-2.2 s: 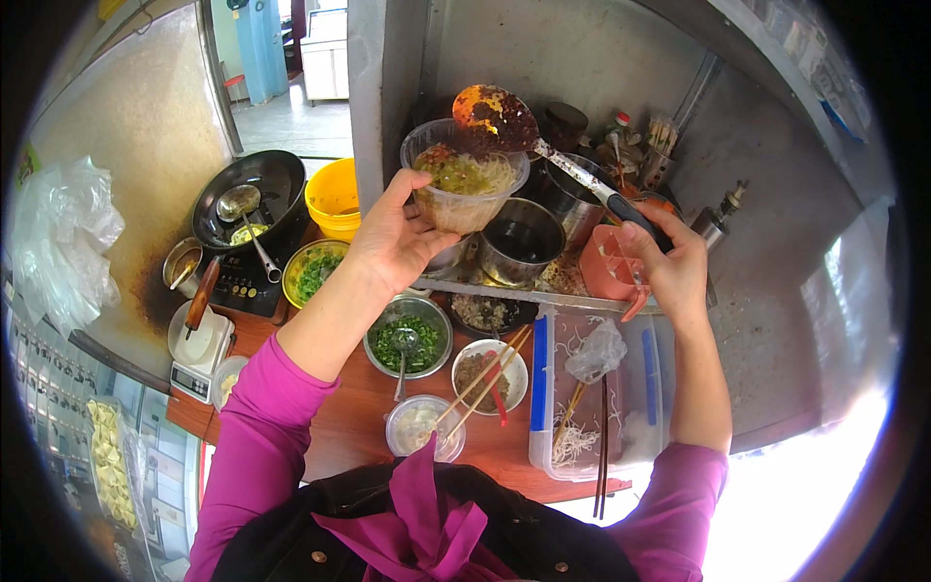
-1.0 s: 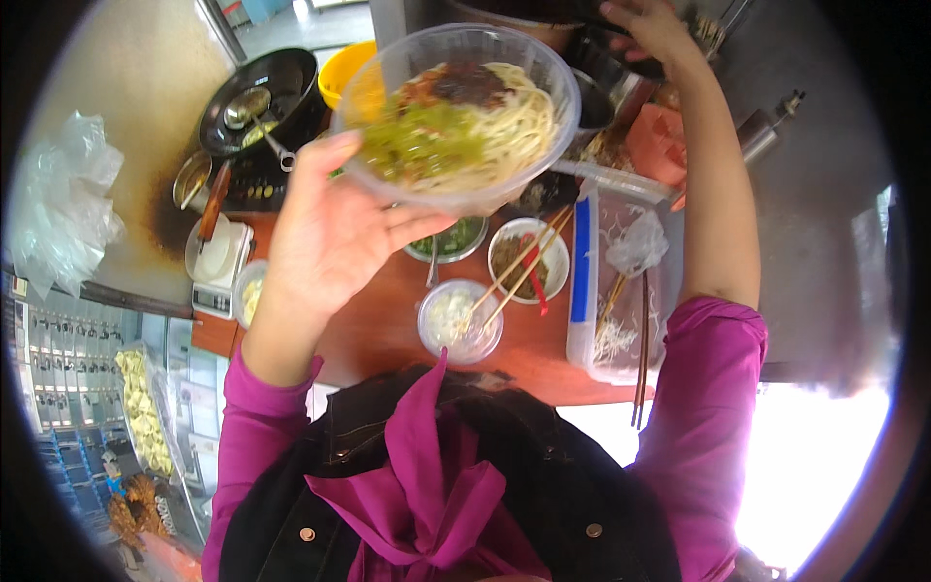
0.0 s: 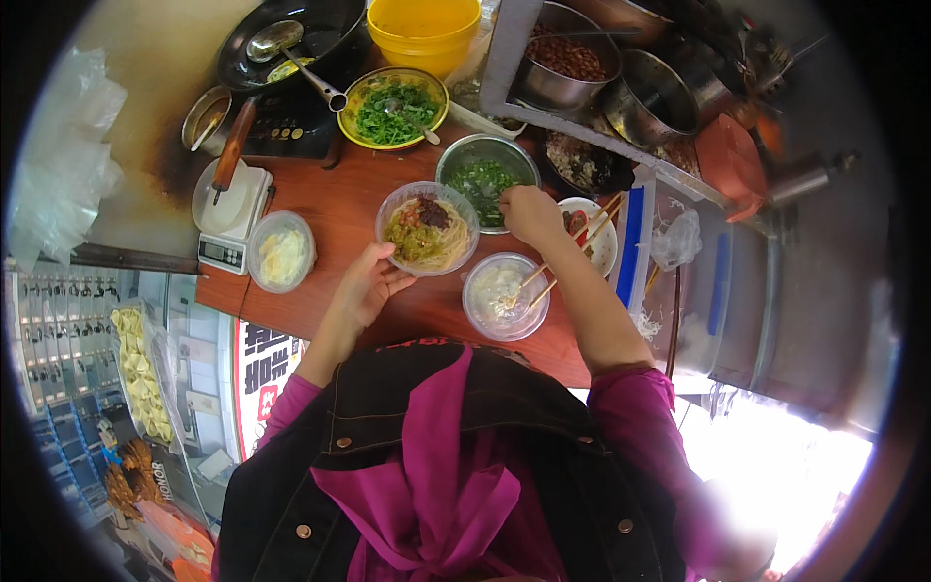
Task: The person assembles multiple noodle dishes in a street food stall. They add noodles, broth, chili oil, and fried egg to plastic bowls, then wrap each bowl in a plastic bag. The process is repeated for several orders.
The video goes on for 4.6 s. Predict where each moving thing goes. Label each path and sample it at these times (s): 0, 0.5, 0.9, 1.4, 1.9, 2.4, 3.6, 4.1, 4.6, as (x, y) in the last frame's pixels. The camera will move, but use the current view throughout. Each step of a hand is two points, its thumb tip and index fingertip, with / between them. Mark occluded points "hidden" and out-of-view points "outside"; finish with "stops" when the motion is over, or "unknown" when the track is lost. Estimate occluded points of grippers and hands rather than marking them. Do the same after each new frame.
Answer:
clear plastic bowl of noodles with toppings: (428, 228) (429, 230) (425, 226) (404, 231) (401, 262) (381, 259) (355, 239) (441, 216) (497, 179)
metal scallion spoon: (499, 201) (479, 208) (509, 188) (515, 227) stops
lidded plastic bowl of noodles: (506, 297) (506, 297) (506, 297) (506, 297) (506, 297) (492, 301) (361, 299) stops
left hand: (388, 244)/(401, 243) (390, 244)/(405, 242) (384, 244)/(401, 242) (365, 256)/(376, 251) (367, 281)/(375, 274) (331, 269)/(363, 263) (312, 277)/(334, 242) (392, 243)/(413, 223) (449, 187)/(463, 185)
right hand: (508, 207)/(510, 207) (521, 233)/(521, 221) (525, 225)/(524, 209) (564, 228)/(564, 210) (545, 327)/(548, 336) (513, 336)/(509, 329) (569, 177)/(568, 175) (607, 156)/(608, 151) (584, 187)/(584, 192)

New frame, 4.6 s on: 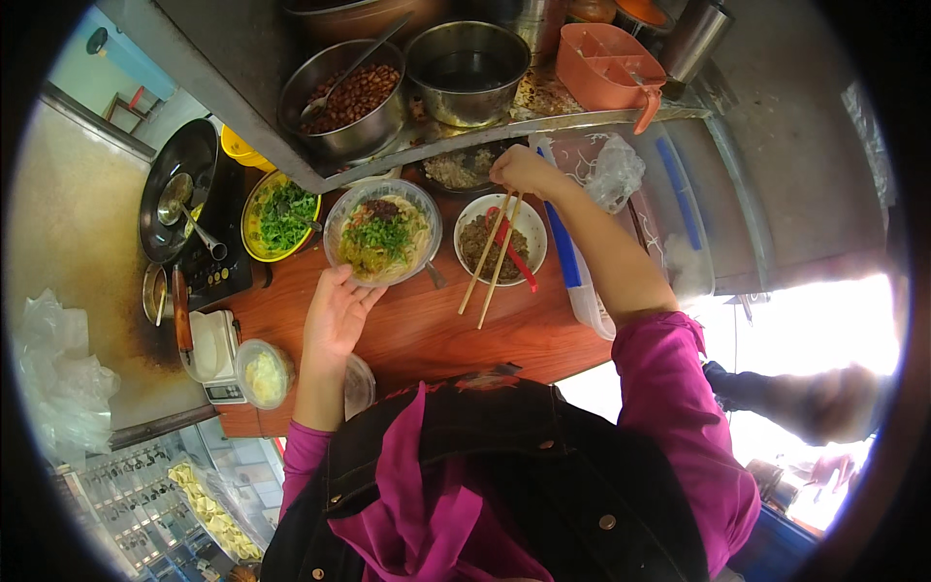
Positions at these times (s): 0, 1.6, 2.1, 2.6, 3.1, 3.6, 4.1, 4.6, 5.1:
clear plastic bowl of noodles with toppings: (383, 233) (411, 211) (393, 226) (397, 217) (396, 237) (338, 362) (248, 424) (207, 397) (212, 396)
metal minced meat spoon: hidden (461, 211) (482, 166) (484, 165) (485, 165) hidden hidden hidden hidden
long steel wok ladle: (192, 218) (192, 218) (192, 218) (192, 218) (192, 218) (192, 218) (181, 223) (180, 195) (158, 230)
left hand: (340, 267)/(359, 254) (374, 239)/(388, 226) (351, 255)/(368, 242) (362, 244)/(374, 235) (358, 270)/(373, 256) (317, 409)/(327, 376) (247, 465)/(247, 434) (201, 435)/(201, 405) (202, 432)/(203, 403)
right hand: (490, 179)/(493, 183) (500, 244)/(483, 214) (492, 173)/(494, 173) (523, 168)/(519, 171) (514, 196)/(506, 177) (401, 249)/(395, 227) (203, 231)/(217, 236) (230, 205)/(242, 187) (191, 237)/(206, 234)

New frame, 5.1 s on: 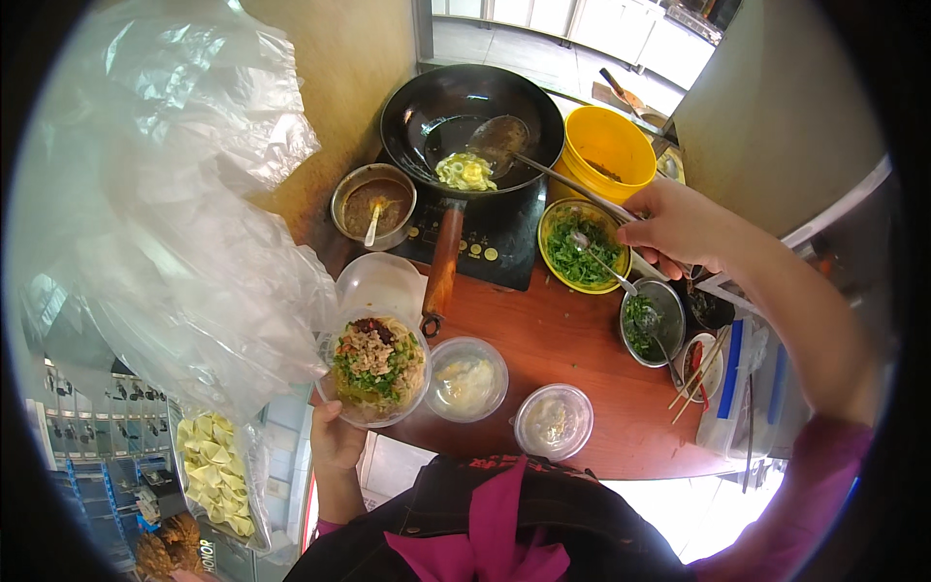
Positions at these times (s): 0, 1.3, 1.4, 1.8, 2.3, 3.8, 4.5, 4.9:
clear plastic bowl of noodles with toppings: (372, 367) (368, 372) (367, 373) (365, 378) (369, 381) (457, 178) (477, 137) (474, 130)
long steel wok ladle: (553, 175) (495, 181) (495, 181) (497, 177) (517, 171) (639, 134) (635, 168) (636, 170)
fried egg: (465, 172) (406, 139) (403, 137) (404, 131) (430, 120) (513, 51) (495, 54) (460, 106)
left hand: (336, 406)/(338, 362) (331, 411)/(340, 372) (332, 411)/(341, 371) (332, 420)/(340, 376) (333, 423)/(345, 377) (417, 195)/(423, 192) (454, 137)/(457, 151) (446, 136)/(452, 141)
right hand: (628, 238)/(636, 247) (553, 223)/(544, 232) (552, 221)/(539, 230) (560, 214)/(541, 224) (573, 208)/(551, 219) (718, 213)/(706, 215) (735, 321)/(732, 279) (735, 326)/(732, 284)

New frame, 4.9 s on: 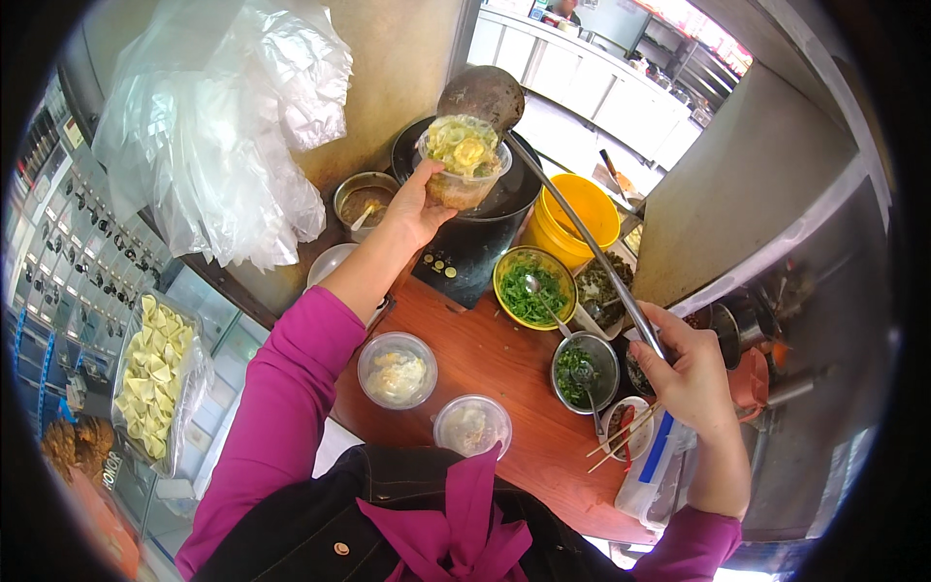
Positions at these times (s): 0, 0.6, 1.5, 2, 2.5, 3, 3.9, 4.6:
clear plastic bowl of noodles with toppings: (463, 163) (436, 184) (547, 480) (530, 477) stops
long steel wok ladle: (556, 195) (559, 190) (499, 208) stops
fried egg: (461, 145) (439, 172) (550, 483) (533, 480) stops
left hand: (439, 161)/(445, 169) (414, 174)/(420, 189) (499, 496)/(512, 486) (495, 479)/(505, 475) (482, 475)/(486, 462) (459, 484)/(462, 468) (431, 480)/(439, 466) (439, 482)/(445, 473)
right hand: (640, 349)/(643, 313) (598, 267)/(594, 261) (668, 472)/(664, 435) unknown

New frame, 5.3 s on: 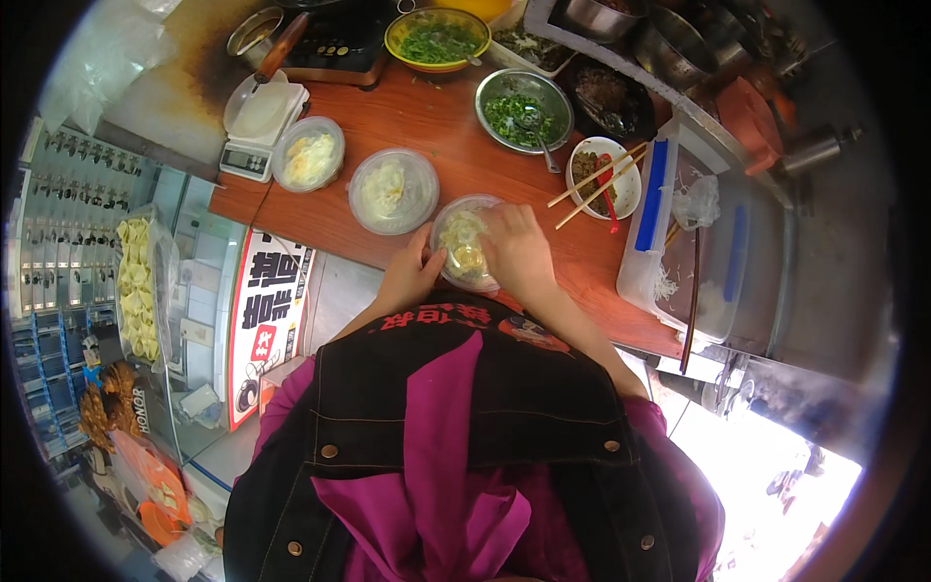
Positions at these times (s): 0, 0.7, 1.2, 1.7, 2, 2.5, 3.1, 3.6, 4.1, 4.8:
clear plastic bowl of noodles with toppings: (473, 246) (475, 235) (486, 232) stops
fried egg: (464, 246) (468, 237) (481, 233) stops
left hand: (443, 254)/(433, 224) (454, 266)/(446, 239) (431, 254)/(428, 245) (430, 344)/(424, 325) (375, 365)/(377, 363) (404, 324)/(407, 319) (425, 354)/(429, 343) (572, 399)/(596, 376) (541, 380)/(552, 359) (550, 377)/(562, 358)
right hand: (488, 240)/(484, 211) (487, 244)/(500, 202) (668, 330)/(652, 346) (550, 349)/(546, 346) (560, 357)/(557, 350) unknown

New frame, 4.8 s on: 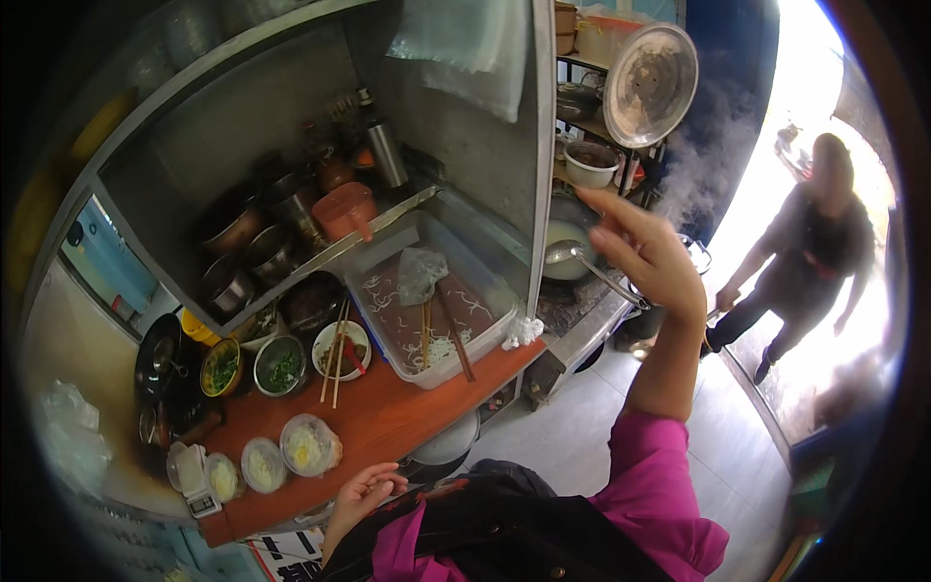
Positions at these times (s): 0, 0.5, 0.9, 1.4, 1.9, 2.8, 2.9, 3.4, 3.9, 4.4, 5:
clear plastic bowl of noodles with toppings: (310, 445) (310, 445) (310, 445) (310, 445) (310, 445) (310, 445) (310, 445) (310, 445) (307, 446) (278, 430) (338, 444)
fried egg: (303, 448) (303, 448) (303, 448) (303, 448) (303, 448) (303, 448) (303, 448) (303, 448) (303, 450) (270, 433) (334, 446)
clear round plastic lid: (307, 444) (307, 444) (307, 444) (307, 444) (307, 444) (307, 444) (307, 444) (307, 444) (306, 445) (276, 429) (337, 443)
clear plastic bag: hidden hidden hidden (325, 445) (301, 472) (307, 505) (314, 505) (359, 511) (345, 510) (362, 457) (347, 446)
left hand: (387, 484)/(394, 466) (355, 511)/(361, 494) (356, 510)/(361, 492) (301, 470)/(323, 453) (292, 495)/(291, 462) (304, 546)/(304, 551) (304, 547)/(302, 551) (320, 535)/(323, 530) (321, 541)/(327, 537) (319, 465)/(325, 458) (324, 462)/(326, 450)

